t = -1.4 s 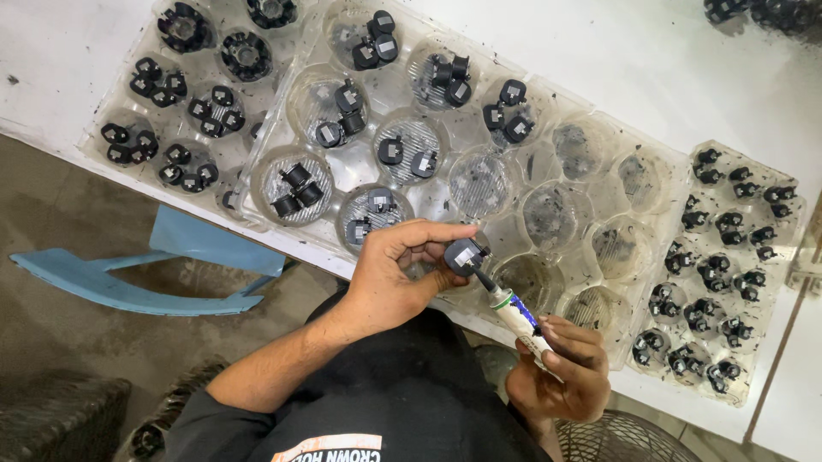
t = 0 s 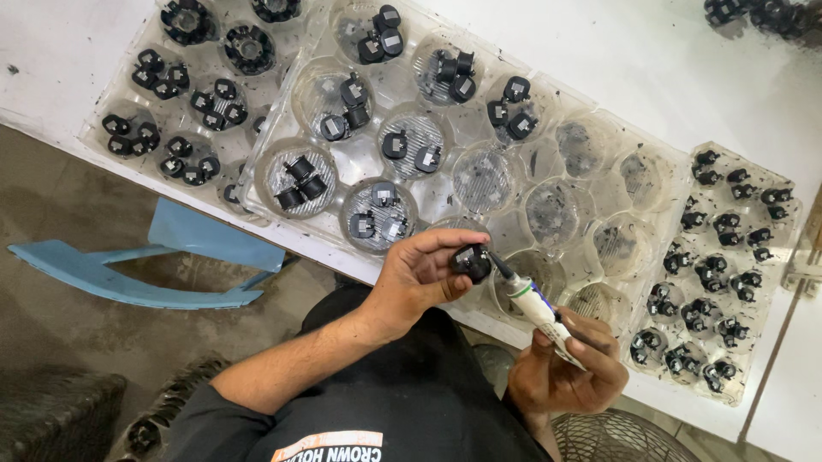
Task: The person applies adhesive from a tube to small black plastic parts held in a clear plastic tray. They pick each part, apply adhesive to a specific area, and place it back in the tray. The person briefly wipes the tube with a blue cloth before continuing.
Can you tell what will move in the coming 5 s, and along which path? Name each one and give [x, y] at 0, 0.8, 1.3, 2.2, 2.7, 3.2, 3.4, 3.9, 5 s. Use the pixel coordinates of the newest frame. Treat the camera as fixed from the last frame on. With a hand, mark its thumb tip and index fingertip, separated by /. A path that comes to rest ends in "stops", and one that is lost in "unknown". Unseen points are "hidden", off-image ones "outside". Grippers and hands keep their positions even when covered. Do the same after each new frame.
white adhesive tube with black nozzle: [537, 309] [526, 311] [525, 319] [543, 336] [539, 330] [578, 325] [574, 330] [556, 351] [529, 350]
small round black plastic part: [471, 263] [468, 270] [464, 277] [471, 290] [473, 289] [422, 166] [410, 95] [421, 131] [414, 127]
left hand: [470, 282]/[481, 237] [457, 283]/[474, 254] [441, 278]/[470, 264] [462, 309]/[482, 270] [459, 307]/[480, 269] [417, 187]/[422, 148] [398, 108]/[413, 73] [406, 120]/[428, 123] [430, 80]/[448, 41]
right hand: [544, 322]/[579, 342] [536, 326]/[568, 342] [536, 341]/[565, 348] [560, 349]/[591, 363] [554, 341]/[585, 354] [594, 351]/[623, 359] [587, 355]/[620, 362] [567, 379]/[597, 389] [533, 375]/[560, 390]

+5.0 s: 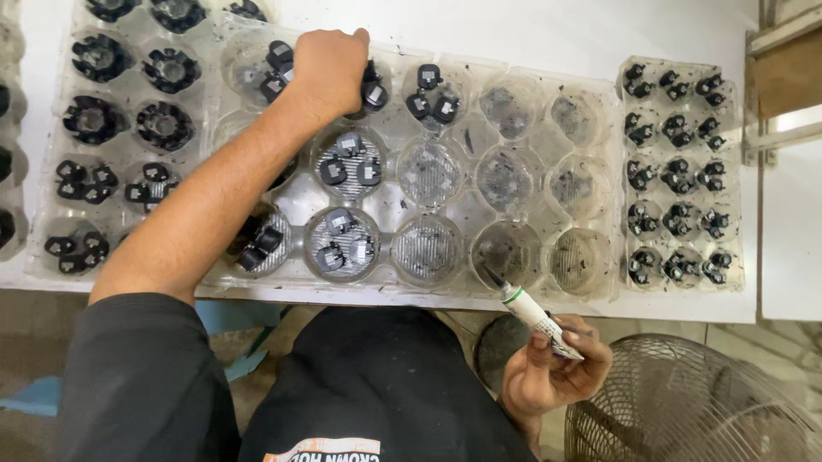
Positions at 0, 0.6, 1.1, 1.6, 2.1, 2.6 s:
white adhesive tube with black nozzle: [530, 312] [491, 285] [442, 326] [442, 345] [447, 358] [450, 361]
small round black plastic part: hidden [355, 251] [328, 298] [343, 311] [358, 320] [355, 324]
left hand: [350, 92]/[353, 50] [380, 265]/[367, 233] [350, 307]/[343, 269] [362, 324]/[360, 280] [377, 332]/[375, 284] [375, 335]/[372, 286]
right hand: [542, 333]/[571, 338] [496, 309]/[528, 297] [450, 333]/[479, 337] [450, 351]/[477, 361] [450, 401]/[485, 374] [455, 367]/[484, 380]

